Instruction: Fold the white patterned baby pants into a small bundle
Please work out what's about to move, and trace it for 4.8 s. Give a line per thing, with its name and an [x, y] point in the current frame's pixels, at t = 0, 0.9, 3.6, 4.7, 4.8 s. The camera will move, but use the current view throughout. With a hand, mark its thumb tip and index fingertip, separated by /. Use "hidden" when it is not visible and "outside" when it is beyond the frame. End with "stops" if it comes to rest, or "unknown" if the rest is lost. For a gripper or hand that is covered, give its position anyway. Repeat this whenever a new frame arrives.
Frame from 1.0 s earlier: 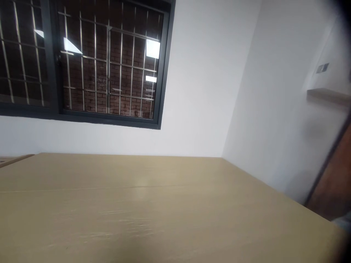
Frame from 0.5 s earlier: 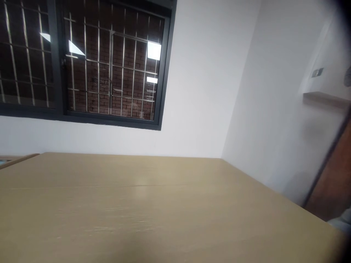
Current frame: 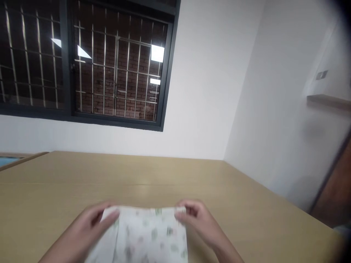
white patterned baby pants: [144, 237] [143, 215] [123, 223] [138, 211] [138, 211]
right hand: [176, 216]/[175, 215] [159, 182]/[162, 184] [124, 186]/[122, 186] [125, 231]/[113, 227] [125, 234]/[113, 227]

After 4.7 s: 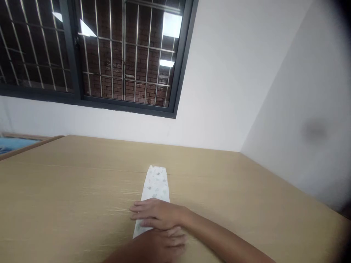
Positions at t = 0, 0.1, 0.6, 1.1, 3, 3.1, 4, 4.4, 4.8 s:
white patterned baby pants: [154, 203] [154, 203] [154, 203] [154, 203] [157, 188] [156, 183] stops
right hand: [142, 223]/[129, 218] [142, 226]/[129, 217] [148, 183]/[142, 174] [150, 165]/[147, 161] unknown

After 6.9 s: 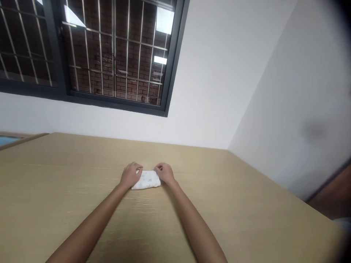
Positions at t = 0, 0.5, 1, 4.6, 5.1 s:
white patterned baby pants: [146, 180] [148, 181] [148, 181] outside outside
left hand: [142, 168]/[143, 169] [150, 174]/[151, 169] [146, 176]/[146, 171] outside outside
right hand: [155, 168]/[154, 169] [142, 182]/[140, 169] [149, 179]/[148, 171] outside outside

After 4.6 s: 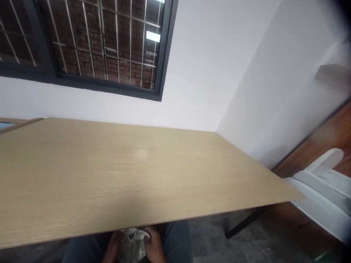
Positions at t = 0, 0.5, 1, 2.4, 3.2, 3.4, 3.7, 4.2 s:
white patterned baby pants: [133, 245] [136, 248] [137, 260] [140, 179] [141, 176] [140, 175] [139, 176] [137, 172]
left hand: [127, 227]/[131, 229] [117, 243]/[119, 241] [115, 257]/[114, 249] [133, 143]/[126, 147] [137, 143]/[135, 145] [162, 171]/[155, 171] [177, 191]/[171, 184] [160, 178]/[162, 181]
right hand: [145, 237]/[142, 229] [156, 241]/[156, 241] [159, 255]/[164, 254] unknown

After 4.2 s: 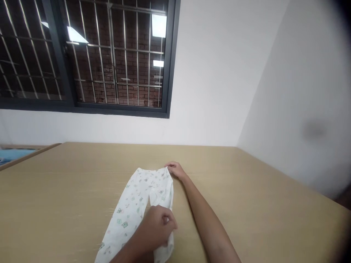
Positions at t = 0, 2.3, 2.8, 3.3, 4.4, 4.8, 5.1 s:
white patterned baby pants: [141, 209] [149, 197] [149, 197] [149, 197] [147, 199] [146, 199] [145, 194]
left hand: [171, 225]/[174, 231] [168, 242]/[177, 236] unknown
right hand: [166, 168]/[165, 167] [134, 212]/[122, 201] [144, 174]/[138, 167] [147, 166]/[145, 159] [153, 223]/[160, 225] [151, 226]/[152, 221] [152, 216]/[155, 215]

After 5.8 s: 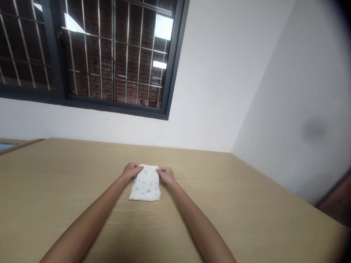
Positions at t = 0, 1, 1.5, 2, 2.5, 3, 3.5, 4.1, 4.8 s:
white patterned baby pants: [146, 183] [150, 194] [150, 194] [150, 194] [151, 192] [149, 192] stops
right hand: [156, 169]/[157, 174] [147, 190]/[148, 175] [155, 190]/[154, 180] [159, 203]/[157, 187] [159, 207]/[157, 205] [158, 180]/[160, 188] [156, 174]/[154, 175] [148, 185]/[146, 177] [154, 186]/[155, 176]

